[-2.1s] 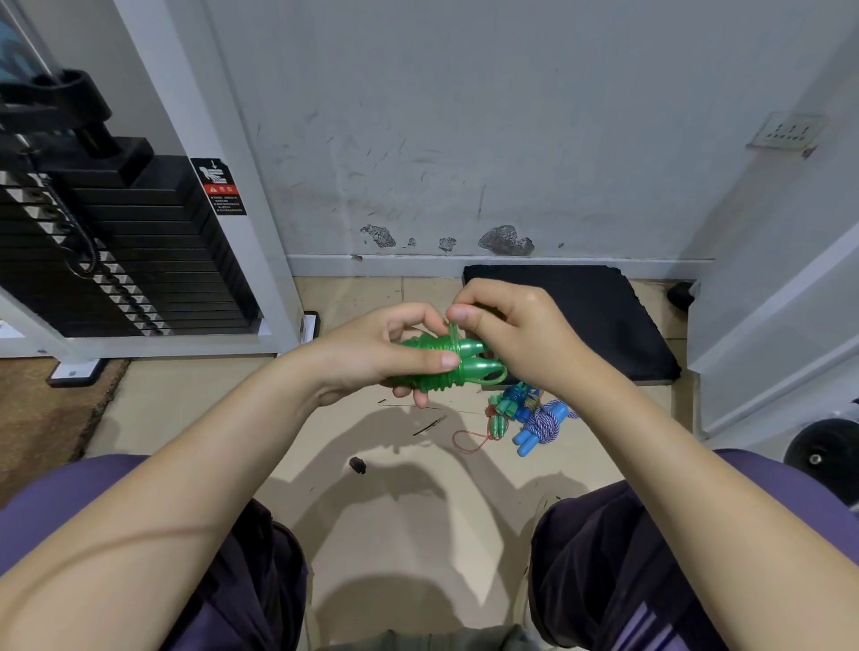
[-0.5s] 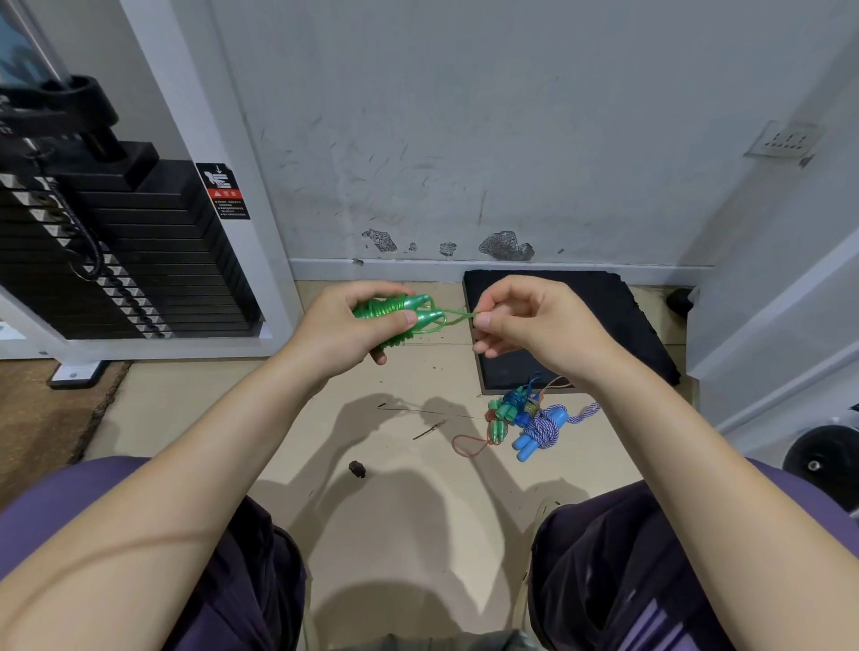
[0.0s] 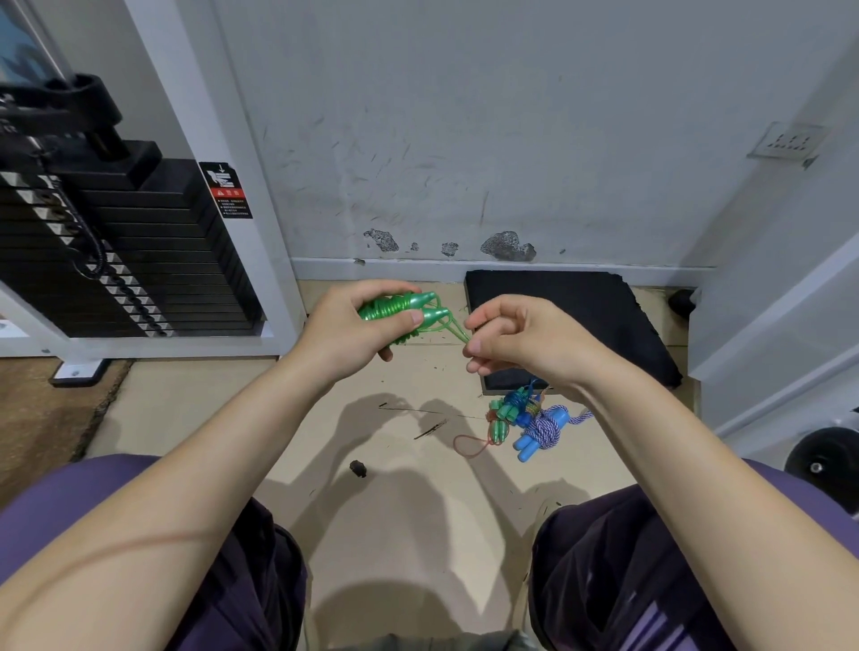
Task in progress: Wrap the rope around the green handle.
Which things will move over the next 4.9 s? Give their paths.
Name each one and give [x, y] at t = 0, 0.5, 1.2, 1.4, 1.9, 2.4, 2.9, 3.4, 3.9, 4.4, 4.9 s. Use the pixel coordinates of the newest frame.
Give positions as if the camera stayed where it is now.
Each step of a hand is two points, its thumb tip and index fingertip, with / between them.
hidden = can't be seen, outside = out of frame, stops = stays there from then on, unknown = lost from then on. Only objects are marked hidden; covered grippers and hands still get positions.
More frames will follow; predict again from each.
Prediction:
green jump rope with green handles: [400, 315] [409, 322] [428, 356] [426, 351] [426, 354] [430, 353] [423, 346] [424, 344] [422, 332] [422, 334] [423, 345]
left hand: [419, 313]/[420, 289] [428, 322]/[429, 299] [441, 377]/[459, 341] [438, 371]/[455, 336] [440, 376]/[456, 340] [440, 372]/[457, 338] [441, 364]/[450, 332] [444, 357]/[447, 328] [441, 343]/[444, 312] [445, 345]/[449, 314] [442, 358]/[446, 333]
right hand: [474, 351]/[471, 334] [461, 364]/[463, 361] [470, 342]/[479, 350] [467, 341]/[480, 346] [462, 343]/[470, 350] [460, 344]/[463, 354] [452, 365]/[447, 366] [465, 353]/[459, 355] [468, 339]/[450, 332] [465, 333]/[455, 336] [459, 352]/[462, 353]

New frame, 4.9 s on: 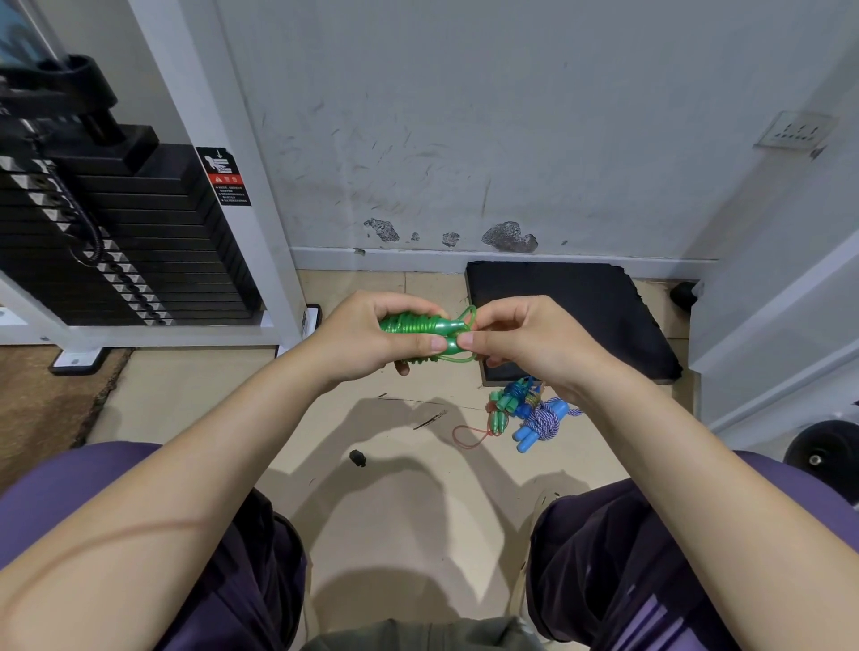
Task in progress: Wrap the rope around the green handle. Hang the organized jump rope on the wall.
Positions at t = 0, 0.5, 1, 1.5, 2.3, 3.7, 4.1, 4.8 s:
green jump rope with green handles: [423, 334] [420, 344] [408, 334] [413, 337] [457, 328] [464, 354] [454, 384] [452, 402]
blue jump rope with green handles: [513, 396] [513, 396] [513, 396] [513, 396] [513, 396] [491, 352] [472, 379] [468, 410]
red jump rope with green handles: [498, 419] [498, 419] [498, 419] [498, 419] [498, 419] [498, 419] [493, 405] [485, 382]
left hand: [442, 347]/[446, 322] [445, 333]/[450, 328] [429, 324]/[423, 314] [437, 333]/[434, 328] [478, 318]/[471, 321] [473, 332]/[485, 344] [490, 355]/[483, 364] [476, 384]/[471, 388]
right hand: [459, 341]/[463, 343] [466, 322]/[457, 322] [468, 321]/[479, 310] [473, 311]/[495, 334] [506, 294]/[509, 298] [493, 324]/[499, 340] [487, 360]/[478, 364] [479, 385]/[482, 395]

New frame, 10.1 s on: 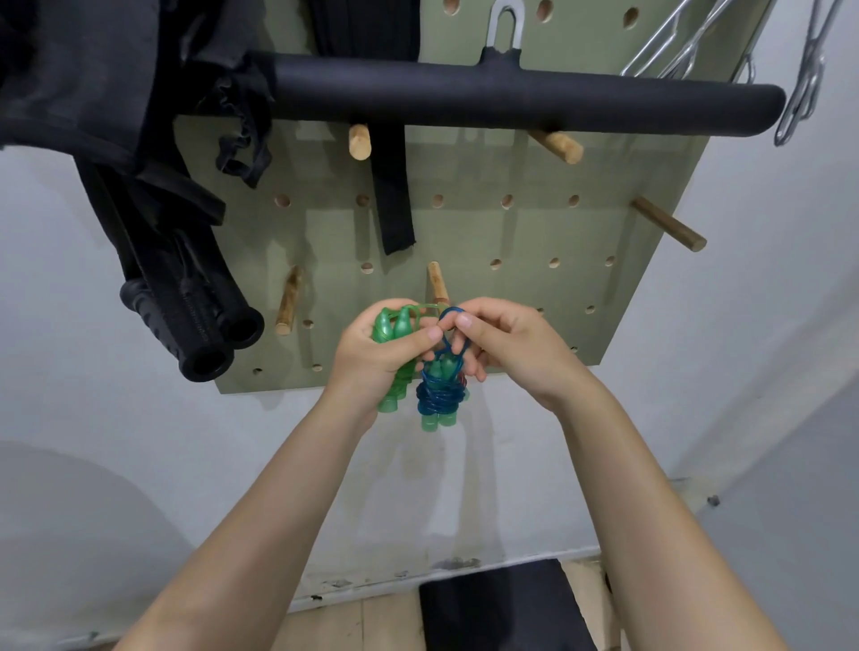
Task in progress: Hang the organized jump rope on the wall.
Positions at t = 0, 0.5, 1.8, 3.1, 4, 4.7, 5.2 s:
green jump rope with green handles: [393, 354] [405, 355] [411, 353] [371, 387] [439, 364] [430, 380] [430, 380]
blue jump rope with green handles: [442, 387] [452, 378] [445, 385] [451, 360] stops
left hand: [437, 334]/[421, 312] [440, 327]/[423, 310] [443, 335]/[434, 333] [401, 332]/[401, 326] [433, 288]/[430, 291] [419, 456]/[423, 463] outside
right hand: [460, 319]/[443, 330] [466, 310]/[469, 311] [453, 312]/[456, 315] [441, 317]/[444, 323] [444, 282]/[457, 281] [506, 458]/[503, 459] outside

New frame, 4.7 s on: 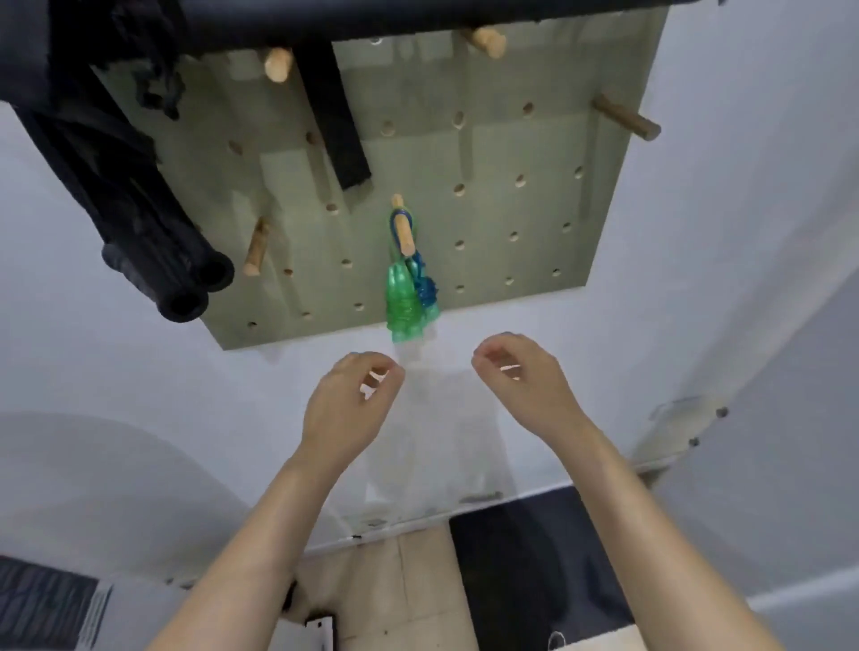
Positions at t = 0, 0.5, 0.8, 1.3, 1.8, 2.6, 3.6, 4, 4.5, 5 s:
purple-white striped jump rope with blue handles: hidden outside outside outside outside outside outside outside [380, 372] [404, 319]
orange-yellow jump rope with blue handles: hidden outside outside outside outside outside outside [367, 528] [356, 300] [355, 268]
left hand: [395, 369]/[400, 376] outside outside outside outside outside outside [412, 514]/[391, 497] [387, 281]/[372, 272] [384, 242]/[371, 240]
right hand: [477, 361]/[474, 363] outside outside outside outside outside outside [429, 481]/[409, 492] [421, 262]/[419, 270] [408, 222]/[413, 231]

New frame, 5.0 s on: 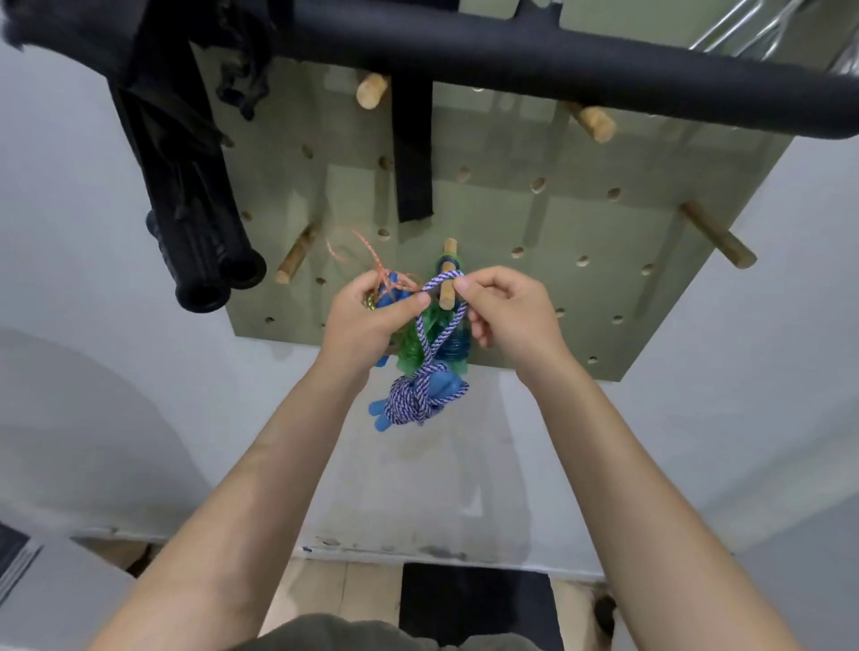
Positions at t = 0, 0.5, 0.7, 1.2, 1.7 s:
purple-white striped jump rope with blue handles: [419, 395] [438, 391] stops
orange-yellow jump rope with blue handles: [389, 311] [378, 357] [384, 371] [427, 396] [407, 383]
left hand: [426, 296]/[414, 291] [414, 310]/[407, 323] [424, 302]/[406, 343] [451, 321]/[451, 325] [438, 284]/[435, 286]
right hand: [457, 282]/[459, 294] [464, 259]/[477, 269] [458, 278]/[465, 254] [447, 304]/[449, 313] [455, 279]/[456, 286]

